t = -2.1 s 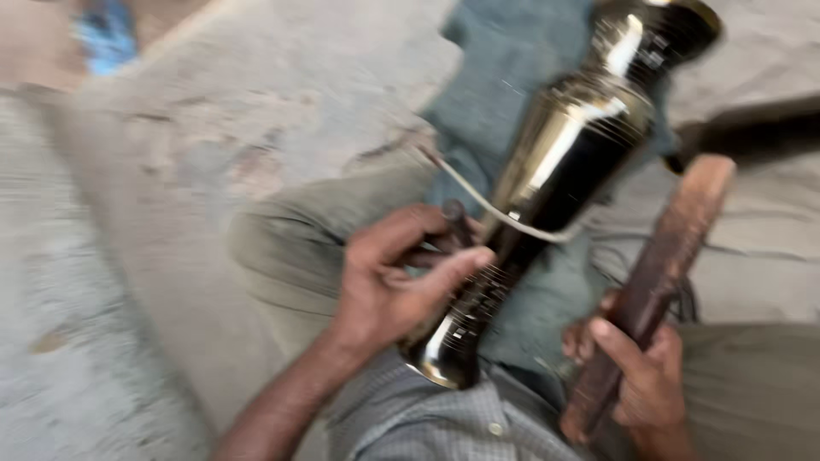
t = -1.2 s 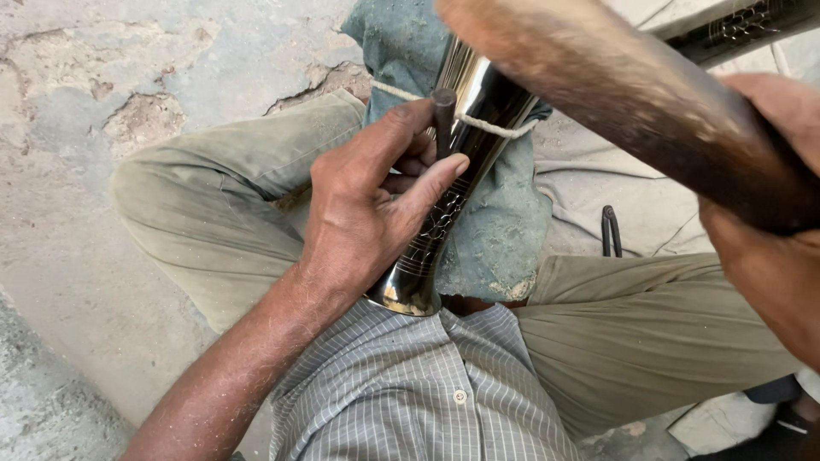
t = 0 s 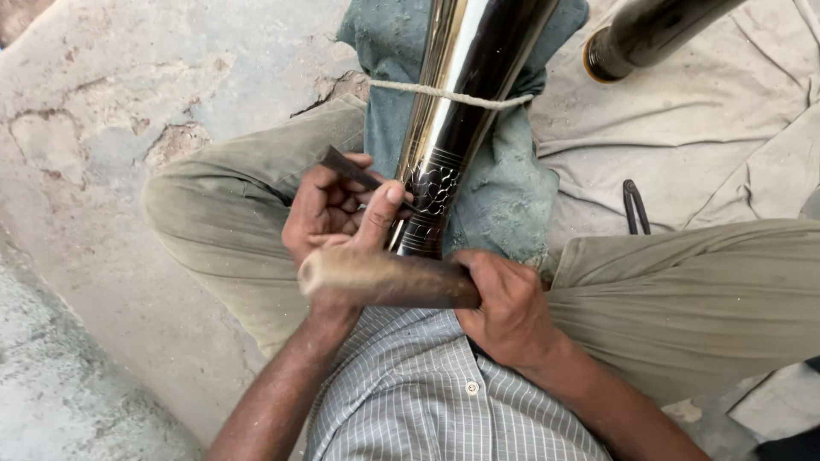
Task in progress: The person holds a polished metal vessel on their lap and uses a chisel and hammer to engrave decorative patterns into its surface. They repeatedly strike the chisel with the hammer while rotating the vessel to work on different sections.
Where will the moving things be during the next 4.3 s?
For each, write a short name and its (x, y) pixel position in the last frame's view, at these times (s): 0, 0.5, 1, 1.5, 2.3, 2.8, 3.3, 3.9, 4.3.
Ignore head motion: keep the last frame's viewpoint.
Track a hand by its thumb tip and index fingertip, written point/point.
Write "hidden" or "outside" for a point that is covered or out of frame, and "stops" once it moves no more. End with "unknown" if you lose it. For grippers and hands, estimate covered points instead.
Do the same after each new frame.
small dark steel chisel: (365, 178) (332, 167) (335, 155) (427, 216) (552, 405) (549, 333) (585, 213) (615, 232) (615, 232)
wooden striking stick: (410, 280) (419, 309) (406, 360) (786, 394) hidden hidden hidden hidden hidden
left hand: (387, 189)/(357, 162) (345, 173)/(334, 159) (355, 157)/(341, 143) (459, 240)/(441, 215) (554, 433)/(576, 410) (515, 318)/(578, 324) (663, 225)/(636, 200) (508, 285)/(554, 242) (420, 217)/(431, 170)
right hand: (445, 289)/(458, 263) (442, 280)/(451, 260) (427, 310)/(440, 291) (774, 331)/(790, 338) (573, 330)/(578, 329) (569, 246)/(574, 239) (568, 370)/(574, 362) (589, 308)/(600, 291) (537, 299)/(545, 281)

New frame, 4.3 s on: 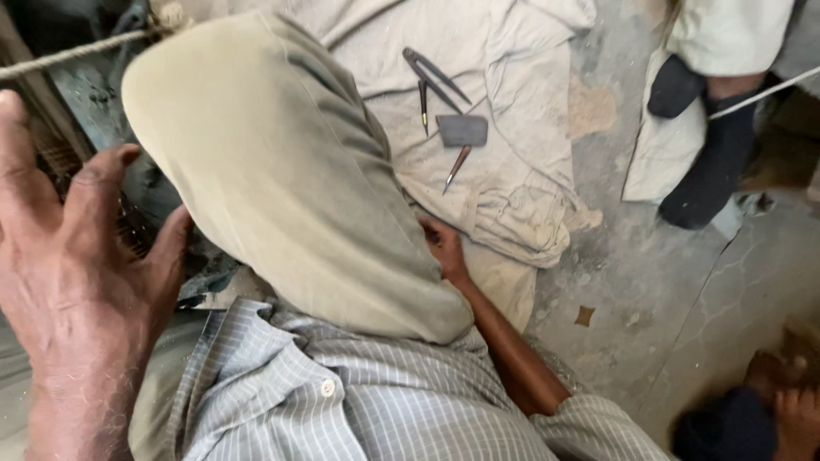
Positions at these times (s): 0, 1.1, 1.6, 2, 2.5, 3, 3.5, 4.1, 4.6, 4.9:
polished engraved metal vase: (32, 141) (17, 35) (50, 47) (61, 53) outside outside outside outside outside outside
dark metal dividers: (436, 79) hidden hidden (609, 81) outside outside outside outside outside outside
left hand: (174, 231)/(113, 185) (173, 156)/outside (224, 196)/(61, 141) (235, 216)/(52, 154) (70, 190)/outside (59, 127)/(15, 80) (52, 119)/outside (57, 114)/outside (39, 128)/outside (59, 119)/(22, 77)
right hand: (402, 215)/(402, 193) (391, 17)/(405, 43) outside outside outside outside outside outside outside outside

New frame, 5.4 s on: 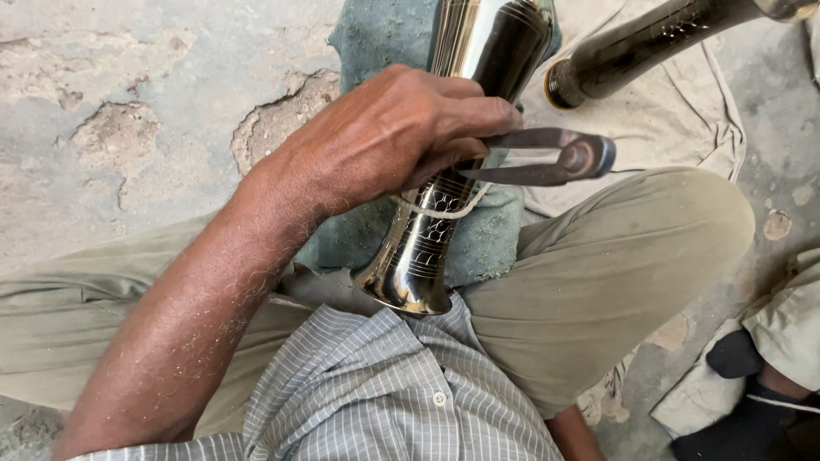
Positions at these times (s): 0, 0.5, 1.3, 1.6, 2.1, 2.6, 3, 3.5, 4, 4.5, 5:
wooden striking stick: hidden (756, 308) (520, 343) (512, 344) stops
dark metal dividers: (538, 156) (574, 108) (570, 87) (576, 115) (589, 169) (610, 114) (511, 147) (479, 108) (585, 192) (672, 95) (582, 120)
left hand: (487, 151)/(509, 126) (494, 148)/(507, 106) (489, 141)/(510, 96) (494, 149)/(516, 101) (504, 143)/(517, 149) (501, 130)/(511, 127) (470, 166)/(462, 146) (451, 160)/(442, 106) (540, 95)/(558, 102) (438, 334)/(440, 309) (420, 288)/(421, 280)
right hand: (517, 301)/(515, 293) (686, 300)/(757, 290) (538, 377)/(558, 322) (640, 176)/(663, 133) (563, 165)/(606, 105) (582, 124)/(626, 72) (524, 206)/(526, 171) (500, 139)/(461, 115) (555, 175)/(629, 155) (697, 71)/(730, 58) (615, 93)/(641, 77)

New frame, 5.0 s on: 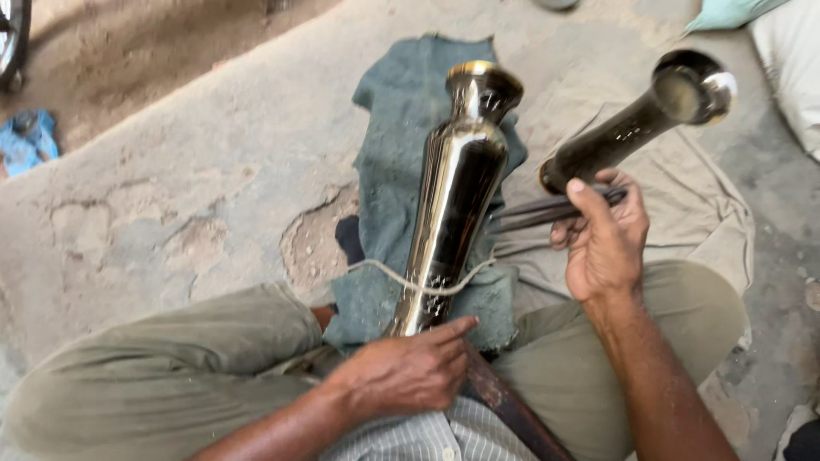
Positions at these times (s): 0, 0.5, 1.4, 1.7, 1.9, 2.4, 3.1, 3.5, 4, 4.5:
polished engraved metal vase: (452, 211) (461, 204) (429, 196) (429, 206) stops
wooden striking stick: (515, 416) (515, 416) (515, 416) (515, 416) (515, 416) (515, 416) (657, 368) (686, 227) (542, 387) (500, 406)
dark metal dividers: (557, 209) (528, 269) (503, 199) (457, 196) (451, 195) (461, 206) (491, 203) (471, 169) (494, 198) (515, 227)
left hand: (432, 363)/(433, 355) (429, 369)/(441, 352) (431, 233)/(438, 196) (428, 234)/(436, 194) (425, 231)/(433, 196) (427, 232)/(447, 204) (441, 226)/(453, 197) (437, 218)/(442, 184) (444, 218)/(459, 198) (450, 206)/(482, 205)
right hand: (578, 187)/(600, 173) (532, 240)/(518, 204) (486, 192)/(507, 150) (444, 222)/(440, 163) (444, 222)/(431, 159) (454, 232)/(449, 164) (675, 360)/(659, 325) (641, 254)/(648, 239) (535, 381)/(548, 302) (499, 225)/(510, 187)

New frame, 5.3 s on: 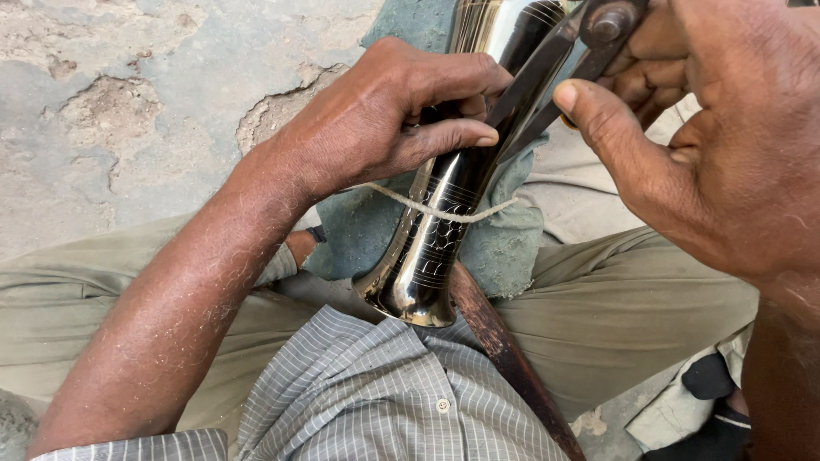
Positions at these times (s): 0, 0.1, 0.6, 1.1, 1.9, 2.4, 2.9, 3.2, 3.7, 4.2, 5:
polished engraved metal vase: (479, 122) (478, 122) (480, 121) (477, 118) (477, 125) (484, 116) (477, 128) (483, 118) (477, 101) (452, 99) (478, 112)
dark metal dividers: (564, 70) (565, 71) (570, 71) (573, 81) (532, 94) (510, 101) (478, 52) (580, 198) (591, 223) (520, 211) (492, 389)
left hand: (493, 144)/(510, 98) (496, 141)/(512, 91) (494, 142)/(512, 93) (504, 145)/(520, 97) (488, 153)/(471, 150) (462, 149)/(455, 111) (469, 126)/(466, 95) (518, 130)/(540, 131) (425, 285)/(447, 283) (467, 321)/(446, 298) (461, 415)/(464, 383)
right hand: (569, 92)/(595, 25) (574, 94)/(600, 31) (580, 91)/(603, 19) (575, 105)/(599, 18) (509, 130)/(518, 118) (525, 133)/(482, 98) (459, 83)/(457, 22) (561, 201)/(615, 201) (611, 177)/(586, 135) (529, 169)/(516, 119) (451, 399)/(457, 374)

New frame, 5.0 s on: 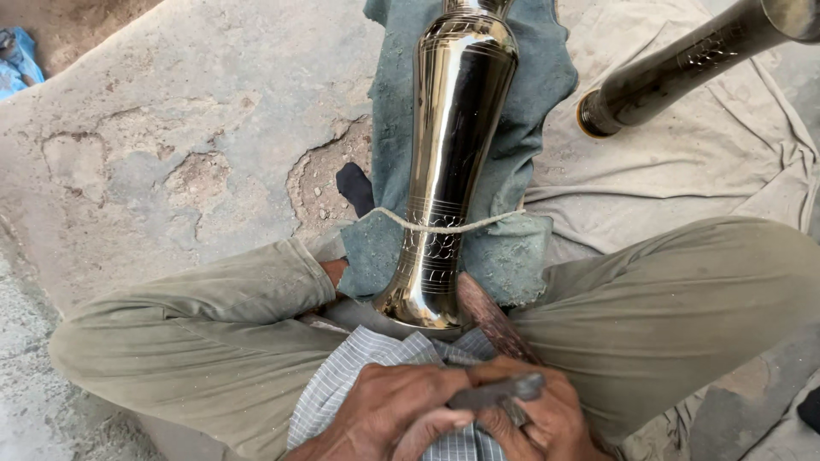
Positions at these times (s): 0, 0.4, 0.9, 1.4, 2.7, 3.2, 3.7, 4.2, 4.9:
polished engraved metal vase: (455, 128) (455, 128) (455, 128) (455, 128) (450, 140) stops
dark metal dividers: (500, 394) (491, 426) (484, 408) (491, 379) (395, 135) (411, 118) (439, 121) (431, 115) (406, 131)
left hand: (462, 416)/(466, 386) (459, 445)/(475, 437) (455, 435)/(470, 428) (465, 417)/(478, 412) (435, 188)/(425, 152) (445, 174)/(429, 137) (450, 175)/(439, 136) (449, 173)/(435, 135) (433, 176)/(418, 147)
right hand: (464, 406)/(470, 383) (470, 454)/(475, 427) (457, 454)/(472, 429) (459, 436)/(468, 411) (431, 207)/(503, 115) (430, 223)/(485, 122) (430, 220)/(479, 122) (428, 221)/(477, 125) (415, 205)/(503, 109)

